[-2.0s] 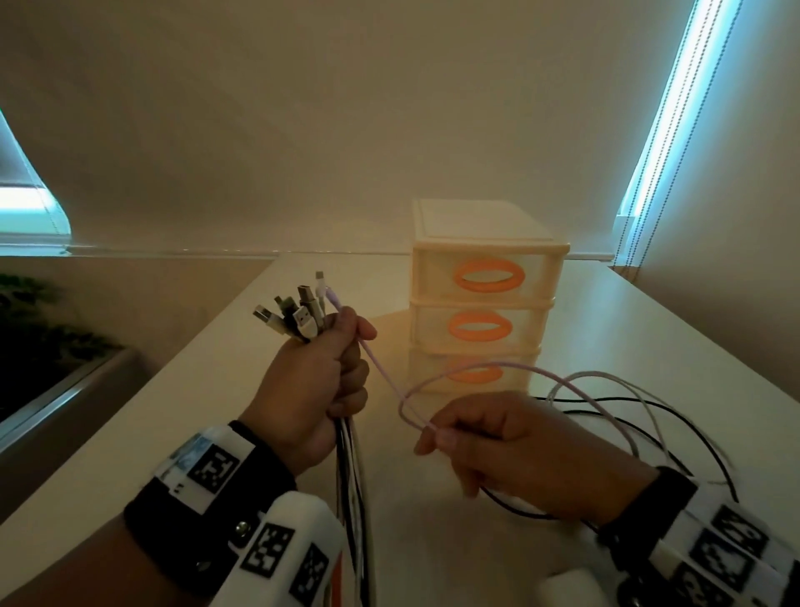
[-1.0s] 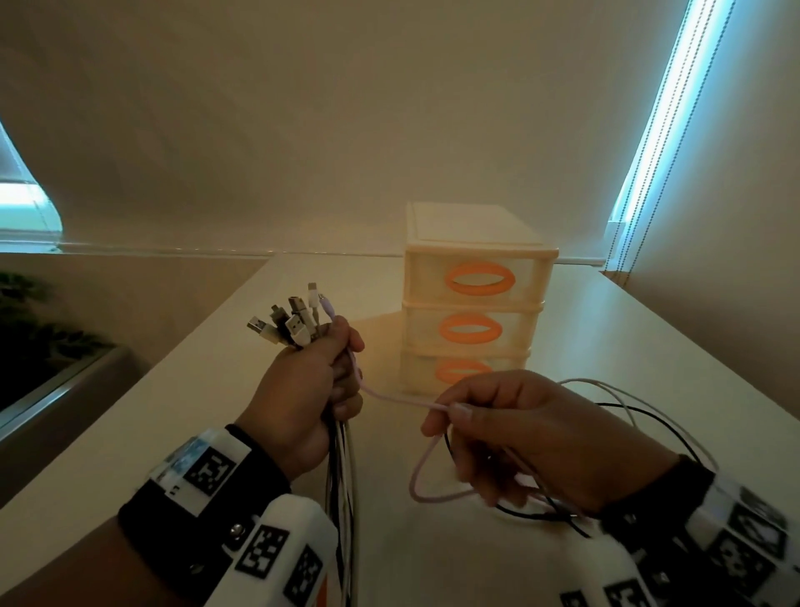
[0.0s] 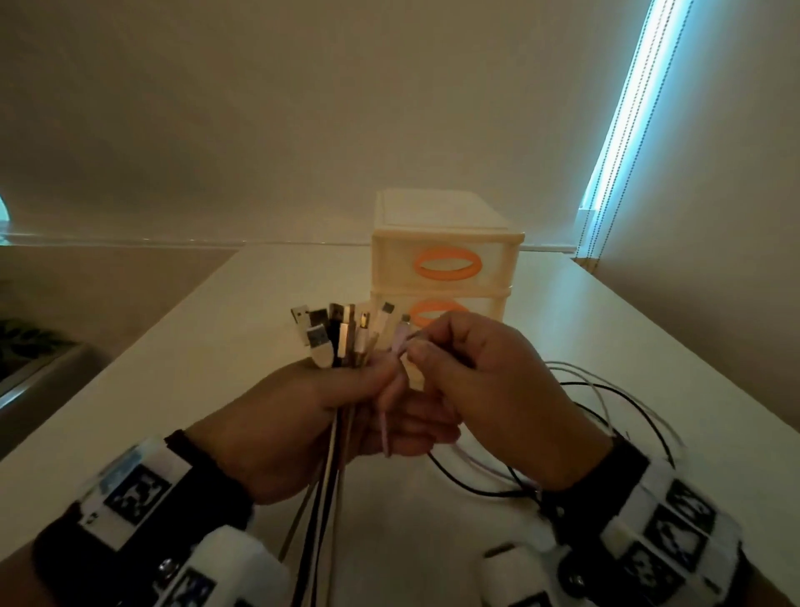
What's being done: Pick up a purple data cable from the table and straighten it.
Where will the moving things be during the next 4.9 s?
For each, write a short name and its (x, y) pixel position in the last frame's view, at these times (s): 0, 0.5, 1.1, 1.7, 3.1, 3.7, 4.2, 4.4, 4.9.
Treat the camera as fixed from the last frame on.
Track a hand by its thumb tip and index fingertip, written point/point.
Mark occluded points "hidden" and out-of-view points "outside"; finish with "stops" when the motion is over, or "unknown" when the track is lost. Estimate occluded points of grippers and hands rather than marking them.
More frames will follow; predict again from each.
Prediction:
purple data cable: (390, 398) (387, 379) (401, 398) (454, 349) (418, 372) (386, 389) (407, 405) (414, 388) (452, 337)
bundle of assorted cables: (340, 432) (311, 406) (301, 408) (289, 405) (254, 412) (307, 414) (280, 404) (254, 400) (221, 396)
black cable: (494, 493) (494, 493) (483, 487) (494, 449) (487, 502) (478, 468) (478, 468) (478, 468) (516, 437)
white data cable: (594, 386) (594, 386) (490, 455) (532, 405) (504, 411) (533, 464) (533, 464) (533, 464) (557, 380)
left hand: (404, 360)/(395, 411) (317, 292)/(328, 328) (307, 293)/(312, 319) (301, 293)/(301, 320) (322, 289)/(303, 322) (328, 307)/(343, 348) (299, 284)/(294, 313) (270, 273)/(263, 302) (231, 268)/(220, 293)
right hand: (415, 343)/(418, 361) (406, 369)/(398, 324) (497, 285)/(423, 311) (566, 304)/(555, 311) (452, 348)/(473, 377) (393, 402)/(381, 401) (458, 404)/(424, 371) (467, 387)/(486, 405) (617, 312)/(619, 333)

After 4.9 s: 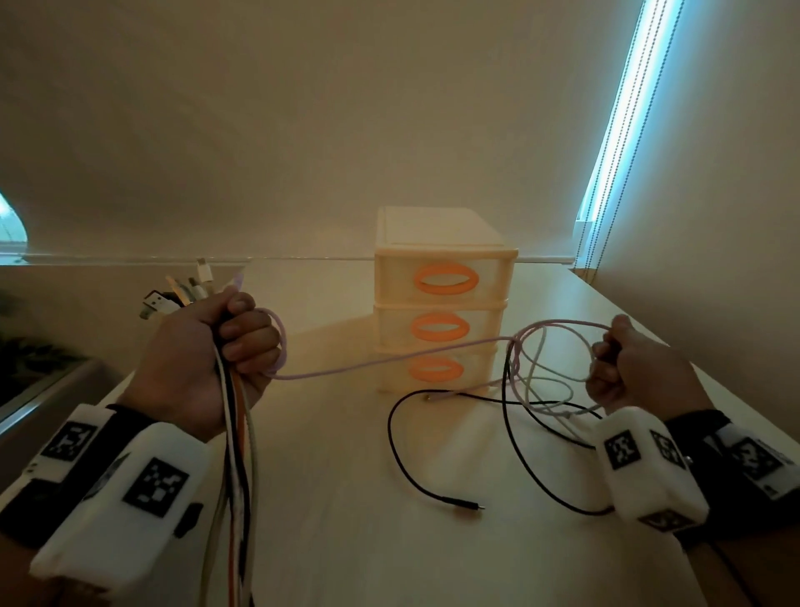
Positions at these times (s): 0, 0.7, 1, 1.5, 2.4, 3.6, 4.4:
purple data cable: (450, 348) (452, 364) (403, 431) (398, 401) (382, 428) (357, 394) (354, 391)
bundle of assorted cables: (234, 407) (202, 400) (278, 410) (277, 409) (287, 407) (302, 425) (284, 414)
black cable: (515, 444) (536, 439) (449, 472) stops
white data cable: (550, 388) (596, 370) (528, 374) stops
left hand: (243, 286)/(234, 310) (212, 285)/(194, 300) (297, 294)/(293, 323) (306, 293)/(292, 324) (301, 300)/(294, 328) (303, 305)/(311, 336) (283, 293)/(295, 325)
right hand: (609, 322)/(611, 342) (659, 342)/(647, 352) (557, 289)/(558, 276) (433, 389)/(450, 420) (405, 429)/(416, 443) (392, 426)/(380, 435) (421, 431)/(412, 457)

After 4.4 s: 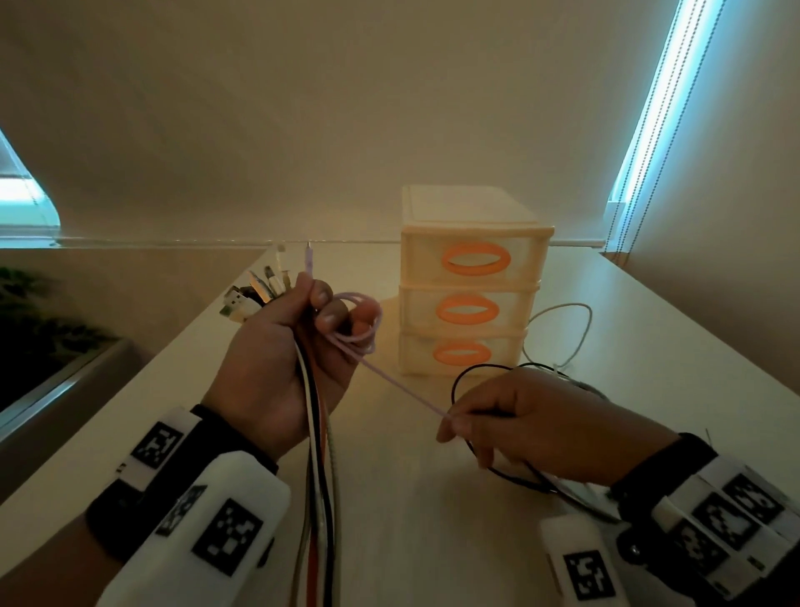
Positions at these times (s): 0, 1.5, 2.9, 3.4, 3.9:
purple data cable: (381, 373) (360, 359) (383, 361) (408, 374) hidden
bundle of assorted cables: (311, 394) (302, 393) (321, 395) (333, 401) hidden
left hand: (309, 272)/(322, 305) (301, 269)/(302, 298) (334, 279)/(331, 312) (364, 292)/(355, 333) unknown
right hand: (450, 416)/(441, 442) (460, 392)/(453, 403) (460, 360)/(444, 369) (485, 344)/(472, 347) unknown

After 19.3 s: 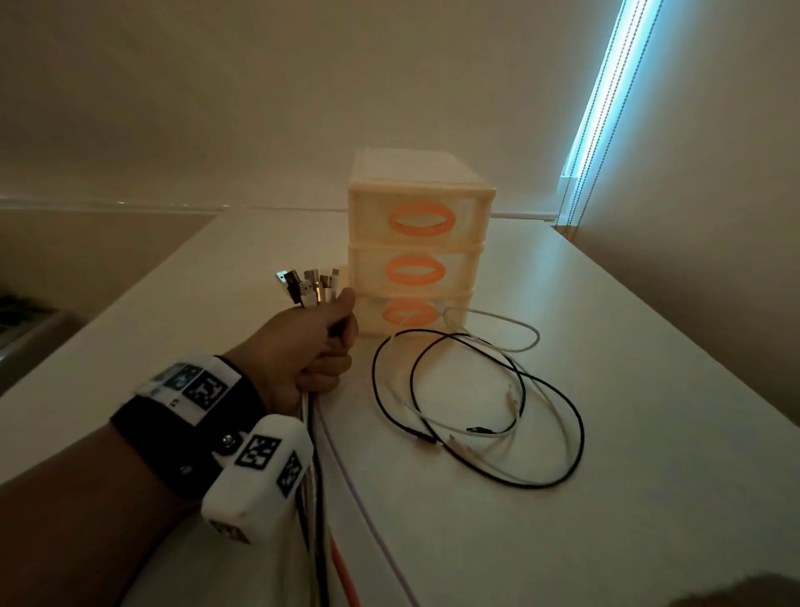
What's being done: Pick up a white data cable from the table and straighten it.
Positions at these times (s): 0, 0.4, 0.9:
left hand: (355, 289)/(347, 339) (363, 299)/(353, 351) (366, 305)/(357, 356)
right hand: (429, 262)/(393, 327) (469, 385)/(463, 389) (512, 371)/(528, 386)

